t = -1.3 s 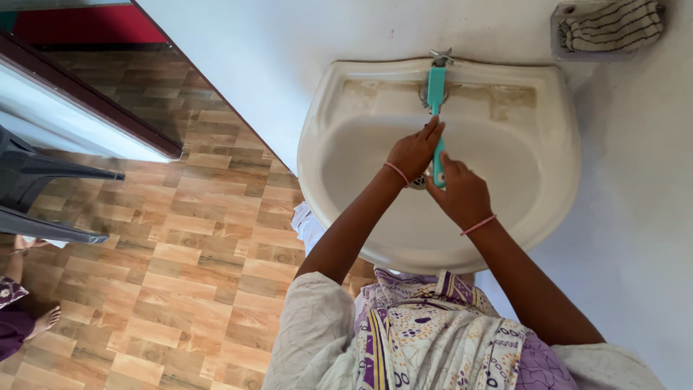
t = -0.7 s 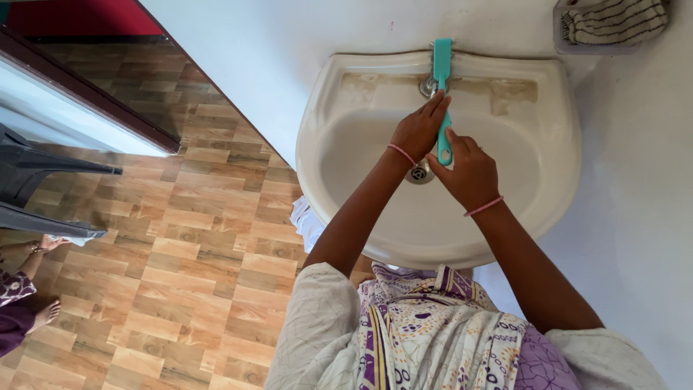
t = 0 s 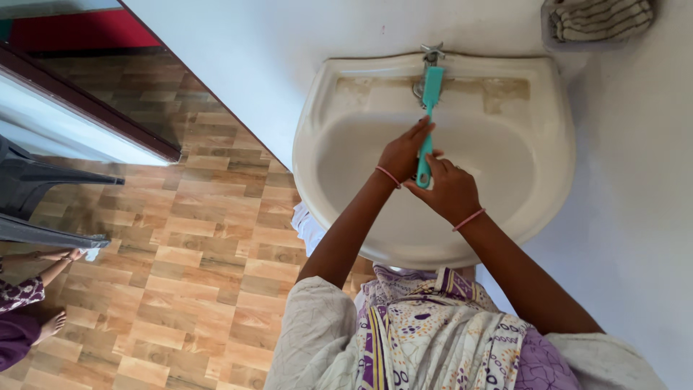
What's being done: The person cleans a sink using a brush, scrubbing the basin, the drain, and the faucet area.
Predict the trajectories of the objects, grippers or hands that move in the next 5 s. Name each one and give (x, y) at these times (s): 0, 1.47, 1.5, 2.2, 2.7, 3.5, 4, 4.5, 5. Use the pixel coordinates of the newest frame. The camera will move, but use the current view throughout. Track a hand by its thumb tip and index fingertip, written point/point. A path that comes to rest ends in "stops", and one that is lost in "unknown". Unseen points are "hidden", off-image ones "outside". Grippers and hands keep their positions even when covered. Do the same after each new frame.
teal scrub brush: (429, 124) (419, 117) (418, 122) (432, 114) (433, 108) (436, 108) (435, 120) (436, 122) (428, 125)
left hand: (429, 151)/(431, 126) (399, 129)/(407, 119) (399, 131)/(407, 121) (411, 122)/(422, 112) (417, 125)/(421, 117) (421, 124)/(428, 115) (421, 128)/(429, 123) (419, 130)/(430, 127) (415, 134)/(423, 130)
right hand: (406, 187)/(428, 154) (385, 163)/(385, 144) (385, 166)/(385, 147) (401, 159)/(402, 138) (403, 157)/(402, 137) (398, 161)/(404, 141) (406, 157)/(407, 140) (409, 162)/(408, 144) (405, 168)/(404, 147)

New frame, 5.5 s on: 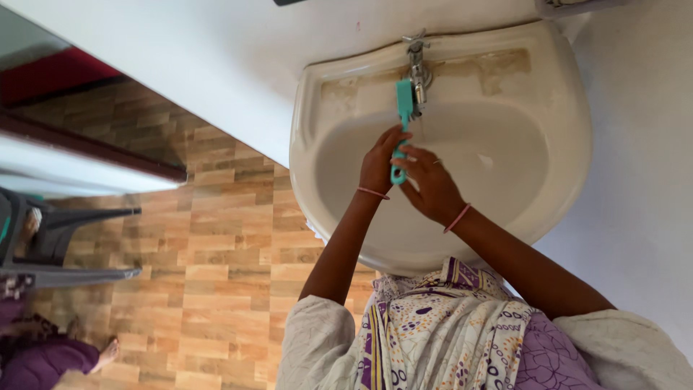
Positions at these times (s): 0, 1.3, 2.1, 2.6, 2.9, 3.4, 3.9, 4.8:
teal scrub brush: (404, 130) (456, 100) (463, 81) (466, 82) (467, 110) (443, 125) (432, 129) (416, 132)
left hand: (402, 154)/(406, 135) (472, 122)/(475, 99) (479, 111)/(483, 80) (481, 116)/(487, 82) (479, 136)/(486, 106) (451, 147)/(455, 125) (440, 158)/(446, 135) (425, 158)/(425, 135)
right hand: (400, 180)/(396, 160) (480, 139)/(486, 125) (514, 110)/(519, 99) (515, 122)/(521, 108) (512, 138)/(518, 126) (465, 166)/(470, 155) (436, 188)/(442, 160) (430, 187)/(417, 171)

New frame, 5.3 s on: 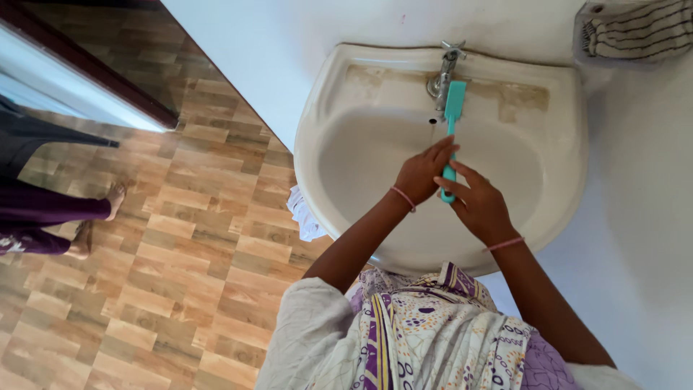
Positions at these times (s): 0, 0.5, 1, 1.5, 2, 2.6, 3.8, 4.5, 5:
teal scrub brush: (450, 139) (456, 147) (461, 134) (430, 88) (427, 113) (438, 83) (437, 113) (429, 117) (423, 124)
left hand: (448, 168)/(456, 145) (452, 176)/(460, 154) (454, 166)/(465, 142) (427, 98)/(419, 90) (421, 123)/(414, 119) (434, 104)/(426, 101) (432, 127)/(425, 122) (425, 126)/(420, 120) (419, 132)/(414, 127)
right hand: (445, 196)/(437, 179) (451, 205)/(443, 190) (448, 193)/(446, 174) (481, 165)/(498, 145) (493, 162)/(502, 152) stops

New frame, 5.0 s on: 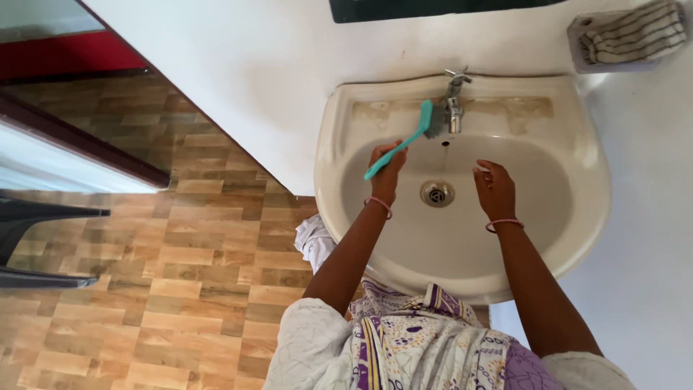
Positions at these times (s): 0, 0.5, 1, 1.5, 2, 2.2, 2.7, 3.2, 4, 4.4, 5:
teal scrub brush: (405, 143) (416, 140) (409, 145) (412, 146) (410, 143) (422, 113) (461, 117) (470, 122) (458, 166) (441, 148) (384, 143)
left hand: (402, 151)/(397, 147) (415, 149)/(409, 144) (406, 152)/(401, 149) (410, 153)/(405, 149) (408, 149)/(403, 146) (422, 127)/(414, 121) (461, 148)/(467, 128) (470, 155)/(477, 131) (457, 195)/(464, 176) (446, 175)/(452, 152) (388, 160)/(392, 146)
right hand: (476, 170)/(479, 162) (475, 168)/(480, 162) (478, 169)/(482, 162) (479, 168)/(483, 162) (478, 169)/(482, 163) (478, 170)/(481, 163) (461, 173)/(475, 151) (461, 179)/(458, 167) (446, 223)/(453, 210) (442, 201)/(448, 187) (388, 186)/(388, 169)

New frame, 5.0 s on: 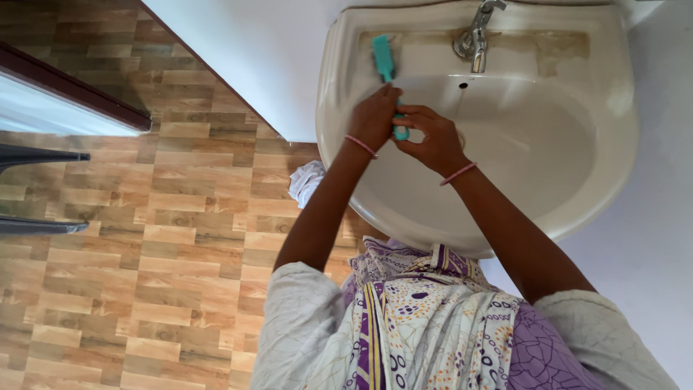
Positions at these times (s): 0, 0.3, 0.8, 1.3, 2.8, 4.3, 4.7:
teal scrub brush: (391, 89) (391, 75) (457, 62) (375, 70) (375, 106) (348, 49) (350, 35)
left hand: (394, 109)/(399, 92) (397, 109)/(397, 87) (457, 83)/(459, 73) (383, 91)/(381, 83) (392, 123)/(390, 115) (357, 68)/(360, 60) (357, 59)/(359, 45)
right hand: (396, 140)/(396, 119) (404, 127)/(405, 108) (449, 118)/(452, 103) (384, 123)/(383, 109) (406, 158)/(403, 141) (361, 98)/(355, 80) (358, 87)/(352, 69)

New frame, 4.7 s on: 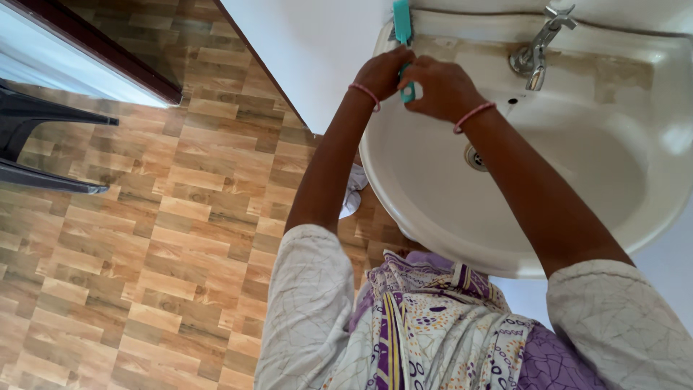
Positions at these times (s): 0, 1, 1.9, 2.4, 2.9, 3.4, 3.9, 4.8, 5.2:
teal scrub brush: (407, 51) (357, 134) (359, 185) (363, 155) (364, 96) (377, 37) (379, 42) (361, 174) (381, 203)
left hand: (407, 75)/(412, 61) (362, 157)/(363, 145) (371, 204)/(369, 187) (372, 183)/(370, 168) (366, 124)/(368, 110) (379, 62)/(378, 29) (379, 71)/(379, 32) (362, 204)/(364, 195) (384, 228)/(385, 220)
right hand: (410, 106)/(407, 87) (365, 190)/(360, 178) (377, 241)/(373, 234) (368, 208)/(367, 202) (358, 146)/(355, 135) (371, 78)/(366, 70) (371, 81)/(369, 74) (356, 237)/(356, 230) (378, 267)/(377, 259)

